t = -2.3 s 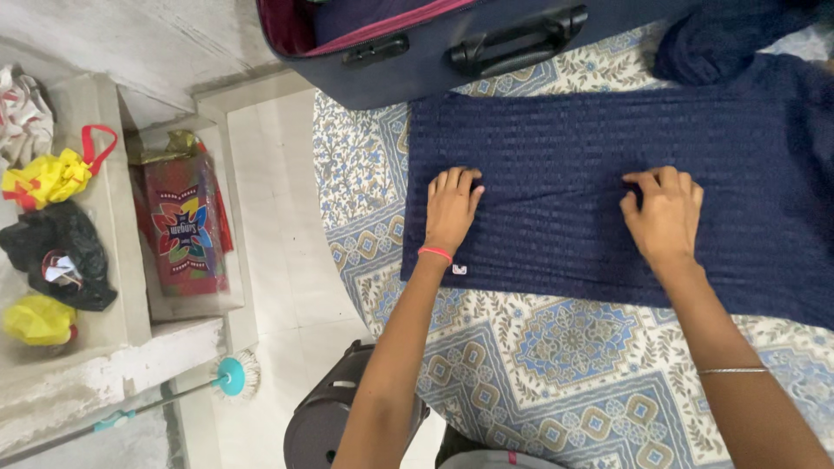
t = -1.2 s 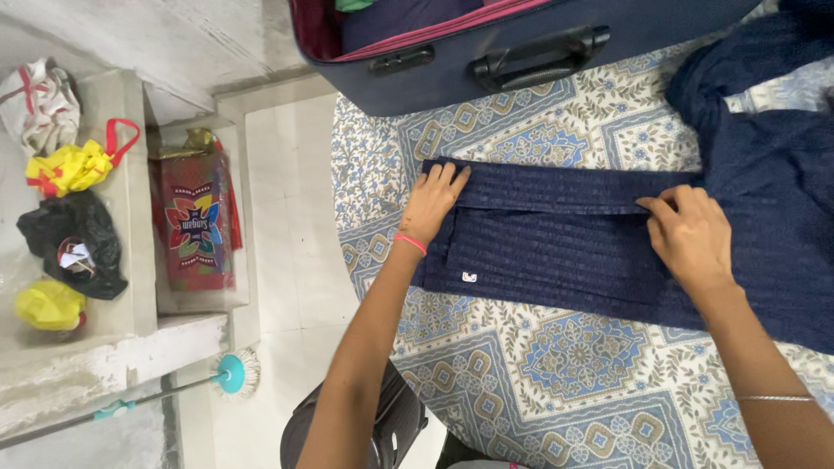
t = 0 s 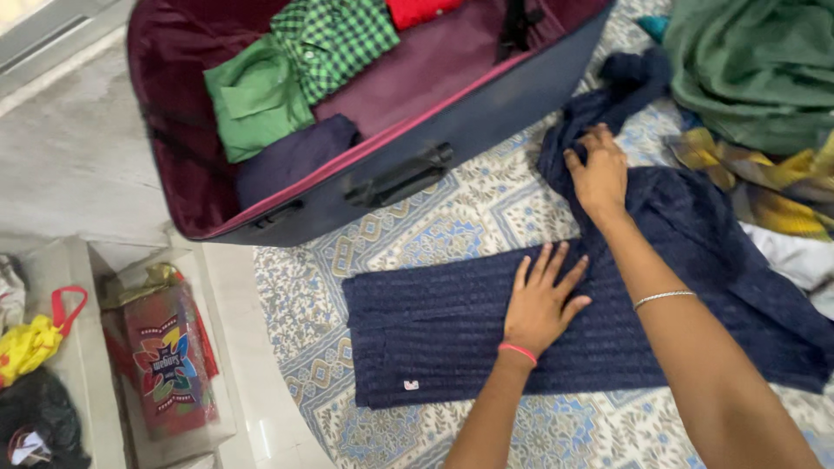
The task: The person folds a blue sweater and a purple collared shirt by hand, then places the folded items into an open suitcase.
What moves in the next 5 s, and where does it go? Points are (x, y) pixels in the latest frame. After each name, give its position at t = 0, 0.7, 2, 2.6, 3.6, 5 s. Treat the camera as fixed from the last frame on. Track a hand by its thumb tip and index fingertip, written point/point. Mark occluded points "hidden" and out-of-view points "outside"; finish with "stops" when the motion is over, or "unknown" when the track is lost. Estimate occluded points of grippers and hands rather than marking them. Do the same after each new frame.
navy blue ribbed zip-neck sweater: (593, 306) (595, 317) (604, 317) (592, 319) (582, 321) (519, 342)
left hand: (591, 301)/(585, 259) (579, 295)/(601, 263) (772, 283)/(769, 245) (657, 291)/(661, 252) (406, 314)/(383, 302) (339, 295)/(335, 292)
right hand: (563, 153)/(581, 137) (747, 293)/(712, 294) (802, 246)/(798, 258) (726, 222)/(737, 236) (467, 375)/(470, 333) (365, 383)/(354, 355)

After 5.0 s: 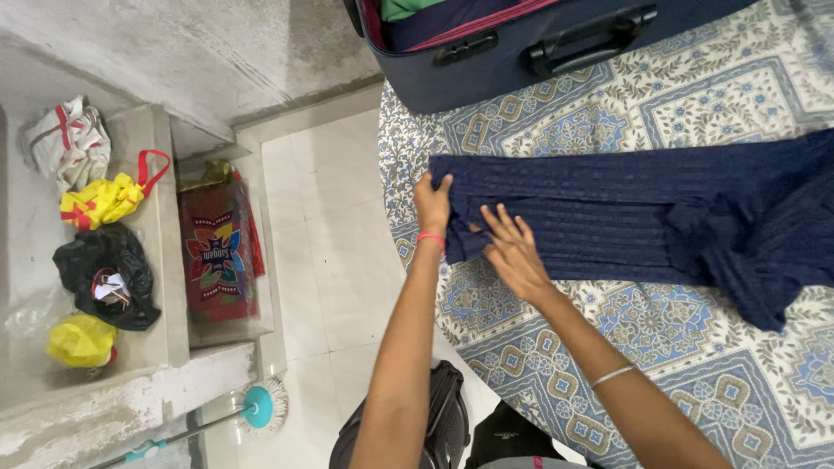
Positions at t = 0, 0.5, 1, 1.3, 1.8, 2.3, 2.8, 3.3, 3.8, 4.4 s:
navy blue ribbed zip-neck sweater: (652, 219) (678, 212) (672, 206) (705, 202) (723, 199) (698, 195) (661, 196) (705, 195) (668, 202) (679, 200)
left hand: (451, 177)/(443, 177) (550, 198)/(535, 168) (759, 232)/(754, 199) (767, 256)/(744, 208) (729, 233)/(737, 217) (568, 198)/(558, 173) (631, 224)/(640, 207) (621, 176)/(566, 157) (520, 156)/(525, 165) (469, 212)/(461, 209)
right hand: (489, 247)/(474, 225) (577, 221)/(575, 202) (796, 202)/(789, 187) outside (830, 192)/(830, 179) outside outside (710, 244)/(710, 217) (661, 259)/(666, 235) (643, 245)/(645, 240)

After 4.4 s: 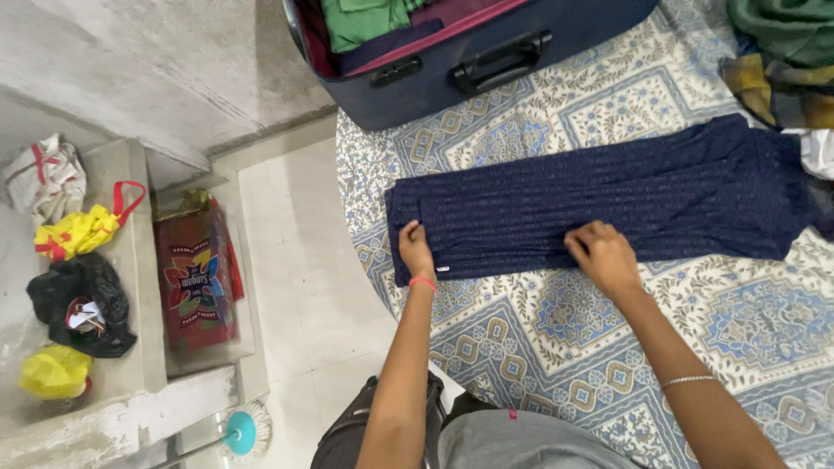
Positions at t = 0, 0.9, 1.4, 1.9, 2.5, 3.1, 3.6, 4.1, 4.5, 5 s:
navy blue ribbed zip-neck sweater: (599, 202) (602, 203) (604, 202) (602, 205) (600, 207) (587, 202) (578, 198) (663, 196) (685, 176) (666, 193)
left hand: (423, 221)/(418, 219) (508, 206)/(508, 178) (631, 265)/(642, 226) (622, 219)/(622, 187) (521, 185)/(515, 176) (440, 221)/(390, 213) (447, 204)/(430, 188) (647, 187)/(643, 154) (665, 191)/(653, 159) (578, 191)/(549, 195)
right hand: (570, 243)/(573, 239) (639, 188)/(642, 180) (648, 151)/(648, 145) (657, 186)/(704, 162) (577, 216)/(612, 188) (451, 228)/(459, 193) (471, 188)/(464, 174) (650, 204)/(638, 181) (730, 175)/(713, 152) (736, 177)/(709, 162)

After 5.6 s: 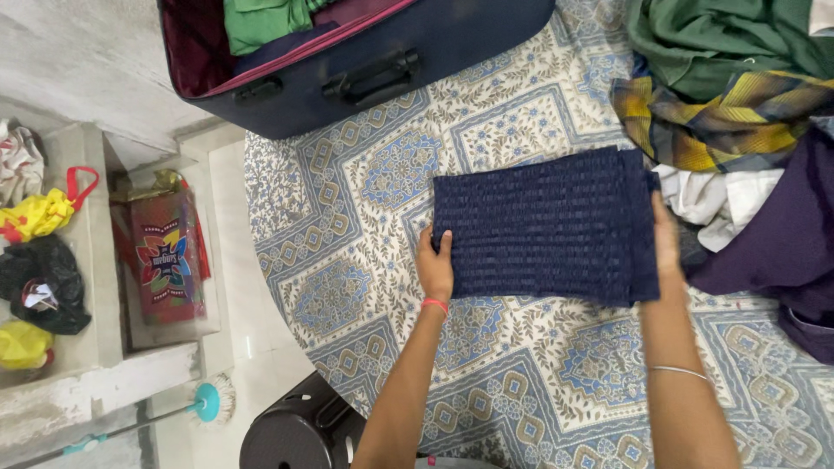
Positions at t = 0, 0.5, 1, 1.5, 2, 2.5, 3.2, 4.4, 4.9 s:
navy blue ribbed zip-neck sweater: (545, 228) (549, 230) (551, 233) (541, 229) (539, 234) (531, 238) (532, 239) (561, 184) (515, 238)
left hand: (447, 231)/(438, 224) (468, 175)/(464, 166) (461, 180)/(455, 172) (457, 260)/(436, 242) (462, 249)/(457, 226) (551, 268)/(517, 214) (557, 248)/(540, 211) (521, 260)/(519, 210) (473, 276)/(480, 254)
right hand: (676, 195)/(640, 185) (525, 210)/(546, 174) (557, 204)/(585, 170) (588, 255)/(610, 229) (509, 217)/(516, 195) (568, 232)/(535, 227) (579, 227)/(594, 201) (591, 208)/(565, 200) (604, 238)/(604, 231)

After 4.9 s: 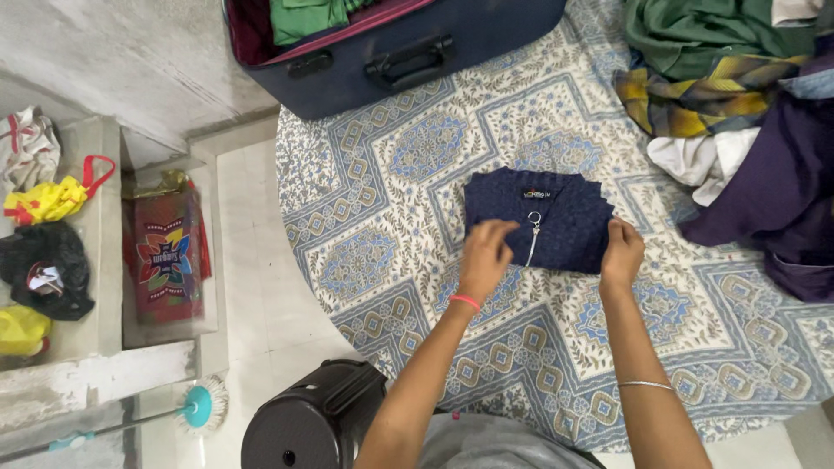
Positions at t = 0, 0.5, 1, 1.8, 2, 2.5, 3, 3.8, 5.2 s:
navy blue ribbed zip-neck sweater: (538, 219) (540, 223) (540, 222) (537, 224) (536, 232) (508, 200) (351, 39) outside (385, 26)
left hand: (504, 248)/(511, 226) (487, 206)/(464, 198) (467, 226)/(469, 231) (477, 240)/(467, 235) (486, 234)/(478, 234) (466, 200)/(471, 190) (366, 82)/(379, 70) outside (414, 51)/(423, 40)
right hand: (615, 222)/(613, 219) (600, 210)/(604, 209) (616, 244)/(612, 248) (598, 271)/(613, 257) (587, 251)/(605, 246) (583, 219)/(585, 212) (500, 87)/(504, 69) outside (429, 100)/(444, 105)

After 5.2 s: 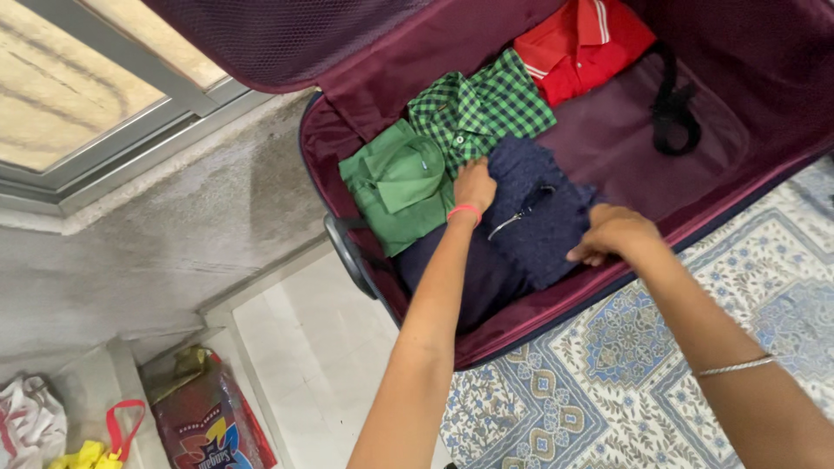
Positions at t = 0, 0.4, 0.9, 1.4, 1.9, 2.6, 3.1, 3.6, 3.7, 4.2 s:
navy blue ribbed zip-neck sweater: (534, 211) (537, 209) (531, 203) (522, 206) (524, 207) (514, 199) stops
left hand: (483, 176)/(484, 158) (485, 177)/(486, 151) (479, 176)/(465, 157) (511, 219)/(501, 183) (524, 260)/(494, 190) (546, 211)/(538, 159) (601, 202)/(606, 146) (744, 315)/(775, 253) (762, 343)/(796, 286) (819, 412)/outside
right hand: (574, 258)/(592, 256) (581, 216)/(602, 183) (544, 274)/(506, 197) (537, 257)/(507, 190) (528, 262)/(502, 191) (557, 208)/(556, 164) (624, 208)/(629, 161) (792, 334)/(808, 279) (821, 372)/outside outside

